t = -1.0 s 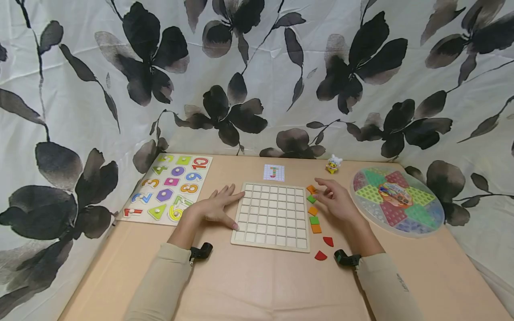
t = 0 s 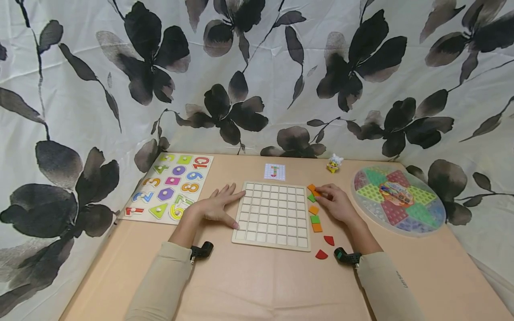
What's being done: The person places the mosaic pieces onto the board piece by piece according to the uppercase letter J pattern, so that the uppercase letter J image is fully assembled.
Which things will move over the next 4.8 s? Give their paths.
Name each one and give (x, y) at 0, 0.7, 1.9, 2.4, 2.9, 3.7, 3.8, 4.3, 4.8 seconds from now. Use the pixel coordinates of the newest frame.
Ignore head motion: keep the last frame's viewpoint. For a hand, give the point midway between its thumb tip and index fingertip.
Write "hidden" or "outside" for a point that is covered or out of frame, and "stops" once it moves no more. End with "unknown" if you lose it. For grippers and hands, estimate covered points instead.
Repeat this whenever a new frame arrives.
orange square mosaic tile: (316, 193) (316, 194) (314, 196) (314, 195) (312, 185) (294, 180) (292, 179) (280, 183) (272, 188)
right hand: (315, 194) (315, 194) (313, 198) (313, 196) (310, 186) (292, 181) (290, 180) (277, 185) (269, 189)

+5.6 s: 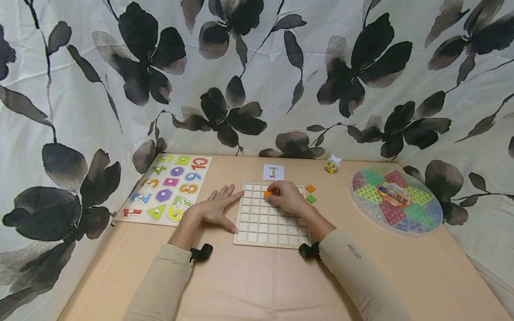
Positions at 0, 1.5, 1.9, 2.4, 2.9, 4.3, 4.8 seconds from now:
right hand: (264, 196) (262, 196) (262, 196) (265, 187) (272, 186) (306, 182) (309, 185)

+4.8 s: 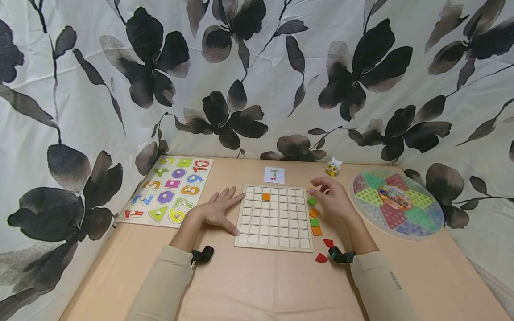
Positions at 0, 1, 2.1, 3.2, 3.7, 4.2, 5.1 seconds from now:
green square mosaic tile: (312, 202) (312, 202) (312, 201) (313, 198) (307, 190) (302, 188) (291, 185)
right hand: (310, 187) (309, 198) (310, 201) (313, 196) (307, 188) (303, 187) (290, 186)

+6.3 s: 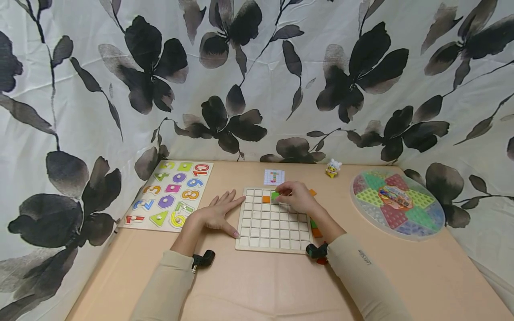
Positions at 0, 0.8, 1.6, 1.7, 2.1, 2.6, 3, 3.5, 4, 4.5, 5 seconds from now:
right hand: (274, 197) (273, 200) (273, 202) (273, 203) (272, 203) (274, 195) (274, 194) (277, 195) (284, 192) (291, 188) (297, 188)

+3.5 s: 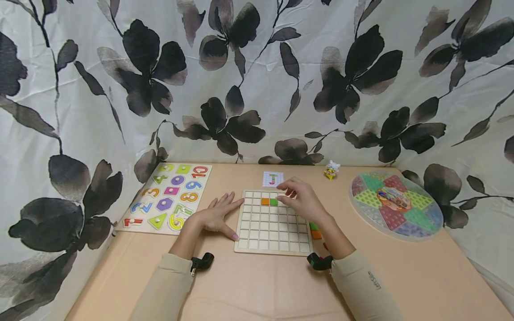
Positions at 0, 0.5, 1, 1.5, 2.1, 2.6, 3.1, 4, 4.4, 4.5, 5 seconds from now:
right hand: (275, 195) (282, 192) (289, 189) (296, 188) (304, 189) (307, 193) stops

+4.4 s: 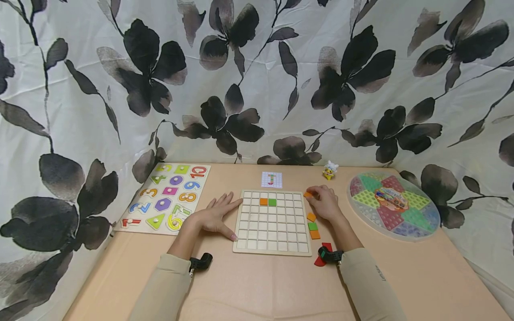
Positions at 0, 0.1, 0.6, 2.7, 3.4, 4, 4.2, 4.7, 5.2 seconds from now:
orange square mosaic tile: (308, 194) (307, 195) (308, 196) (299, 187) (289, 190) (283, 195) (282, 196) (281, 201) (281, 202)
right hand: (306, 194) (306, 194) (306, 195) (298, 186) (288, 190) (281, 195) (280, 198) (279, 201) (280, 202)

